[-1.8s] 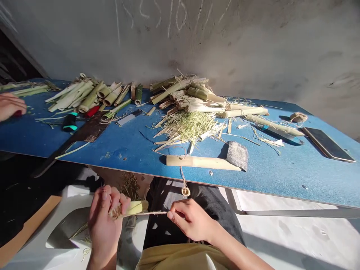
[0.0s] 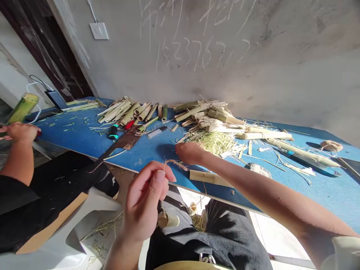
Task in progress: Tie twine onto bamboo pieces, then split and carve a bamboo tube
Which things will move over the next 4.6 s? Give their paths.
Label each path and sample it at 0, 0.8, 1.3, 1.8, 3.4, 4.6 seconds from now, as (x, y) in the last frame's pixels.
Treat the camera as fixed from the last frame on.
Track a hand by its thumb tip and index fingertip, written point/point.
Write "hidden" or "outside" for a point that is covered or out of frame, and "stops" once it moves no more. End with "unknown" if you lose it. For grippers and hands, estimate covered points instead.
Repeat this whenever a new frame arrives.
short greenish bamboo tube: (169, 220) (186, 231) (189, 230) (176, 214) (179, 213) (182, 217)
length of brown twine: (170, 162) (181, 174) (189, 185) (180, 188) (178, 199) (186, 182)
left hand: (162, 173)/(168, 182) (185, 181)/(183, 180) (185, 181)/(187, 182) (173, 180)/(178, 183) (169, 184)/(169, 198) (175, 191)/(177, 202)
right hand: (177, 152)/(178, 153) (199, 190)/(202, 195) (198, 199)/(194, 200) (193, 186)/(187, 190) (191, 176)/(189, 177) (197, 179)/(195, 179)

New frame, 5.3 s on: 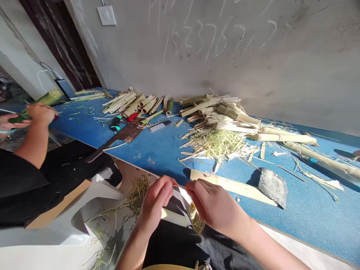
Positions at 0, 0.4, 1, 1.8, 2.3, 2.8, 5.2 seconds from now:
short greenish bamboo tube: (174, 218) (174, 217) (186, 220) (185, 234) (197, 246) outside hidden
short pale bamboo tube: (192, 209) (192, 209) (192, 209) (192, 209) (192, 209) (192, 209) (207, 217)
length of brown twine: (180, 187) (174, 193) (183, 191) (191, 197) (196, 180) (225, 209) (222, 218)
left hand: (171, 181)/(176, 189) (165, 178)/(166, 181) (169, 179)/(168, 180) (193, 191)/(193, 195) (196, 186)/(188, 204) (227, 222)/(200, 239) (202, 244)/(209, 234)
right hand: (193, 191)/(188, 196) (188, 198)/(183, 196) (194, 188)/(194, 195) (199, 197)/(197, 199) (215, 191)/(197, 191) (257, 227)/(240, 213) (229, 214)/(219, 229)

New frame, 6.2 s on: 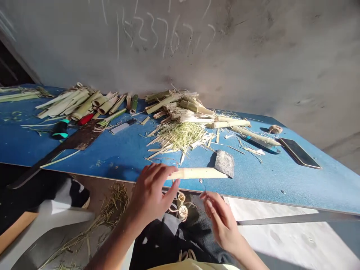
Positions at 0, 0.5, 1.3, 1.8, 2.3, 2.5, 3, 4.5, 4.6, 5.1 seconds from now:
long pale bamboo strip: (195, 173) (197, 175) (199, 169) (197, 170) (199, 168) (199, 169) (198, 169) (190, 181) (187, 184) (190, 180)
short greenish bamboo tube: (183, 212) (185, 213) (186, 212) (186, 216) (186, 218) (187, 216) (187, 216) (191, 218) (190, 217) (195, 221)
length of brown twine: (193, 205) (196, 203) (191, 195) (194, 209) (193, 205) (195, 209) hidden (193, 195) (193, 195) (197, 171)
left hand: (176, 179)/(178, 173) (187, 178)/(187, 173) (185, 170)/(184, 173) (186, 166)/(180, 180) (188, 168)/(184, 179) (189, 171)/(184, 181) (191, 172)/(186, 181) (195, 162)/(195, 168) (195, 161)/(195, 168) (190, 141)/(191, 147)
right hand: (205, 205)/(195, 200) (208, 200)/(200, 206) (197, 191)/(191, 190) (199, 186)/(194, 188) (200, 186)/(194, 181) (201, 187)/(193, 179) (200, 184)/(196, 185) (200, 179)/(193, 172) (197, 184)/(191, 177) (197, 184)/(193, 180)

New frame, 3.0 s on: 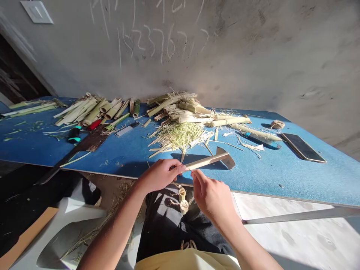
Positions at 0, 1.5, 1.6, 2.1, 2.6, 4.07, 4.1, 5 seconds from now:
long pale bamboo strip: (195, 165) (188, 176) (185, 179) (189, 175) (186, 175) (188, 176) (187, 175) (180, 168)
short pale bamboo tube: (182, 194) (183, 195) (183, 195) (184, 194) (181, 195) (172, 201) (171, 200) (169, 202)
length of brown twine: hidden (189, 188) (188, 187) (190, 165) (186, 190) (187, 191) (186, 191) (184, 183)
left hand: (186, 167)/(183, 175) (190, 157)/(190, 164) (189, 157)/(190, 163) (182, 138)/(184, 144) (150, 120)/(154, 124) (173, 181)/(172, 174) (173, 181)/(172, 174) (150, 168)/(151, 165)
right hand: (196, 178)/(193, 179) (195, 173)/(190, 168) (193, 178)/(188, 172) (193, 178)/(190, 174) (189, 169)/(189, 175) (192, 171)/(191, 175) (193, 172)/(191, 175) (182, 161)/(181, 167)

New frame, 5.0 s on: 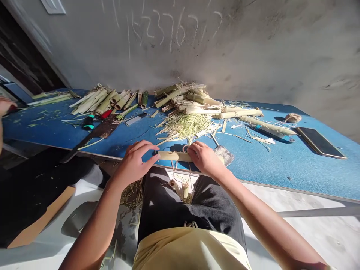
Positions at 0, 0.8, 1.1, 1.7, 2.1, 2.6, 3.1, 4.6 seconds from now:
short greenish bamboo tube: (186, 191) (185, 190) (184, 186) (184, 184) (183, 183) (182, 185) (181, 186) (186, 186)
left hand: (158, 154)/(159, 151) (183, 154)/(184, 160) (183, 152)/(186, 159) (187, 154)/(186, 161) (186, 160)/(187, 158) (180, 157)/(186, 150) (179, 156)/(185, 149) (181, 152)/(183, 156)
right hand: (188, 149)/(188, 155) (189, 147)/(190, 152) (191, 149)/(192, 152) (190, 159)/(192, 164) (191, 158)/(190, 163) (189, 154)/(190, 158) (188, 153)/(187, 157) (189, 154)/(186, 152)

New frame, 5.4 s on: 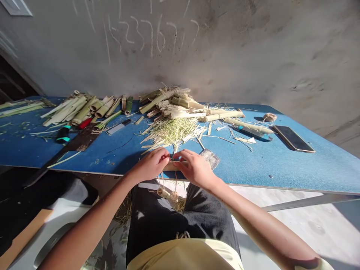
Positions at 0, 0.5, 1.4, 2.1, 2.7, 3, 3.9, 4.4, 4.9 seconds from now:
short greenish bamboo tube: (174, 200) (173, 197) (170, 196) (173, 197) (170, 198) (172, 197) (175, 198) (168, 196) (166, 194)
short pale bamboo tube: (163, 194) (163, 193) (160, 193) (162, 192) (160, 193) (160, 193) (163, 192) (158, 192) (156, 190)
right hand: (175, 163)/(173, 160) (175, 166)/(175, 168) (176, 164)/(177, 167) (176, 163)/(176, 167) (176, 164)/(174, 161) (174, 161)/(174, 165) (178, 168)/(174, 162) (177, 164)/(176, 169) (174, 161)/(174, 165)

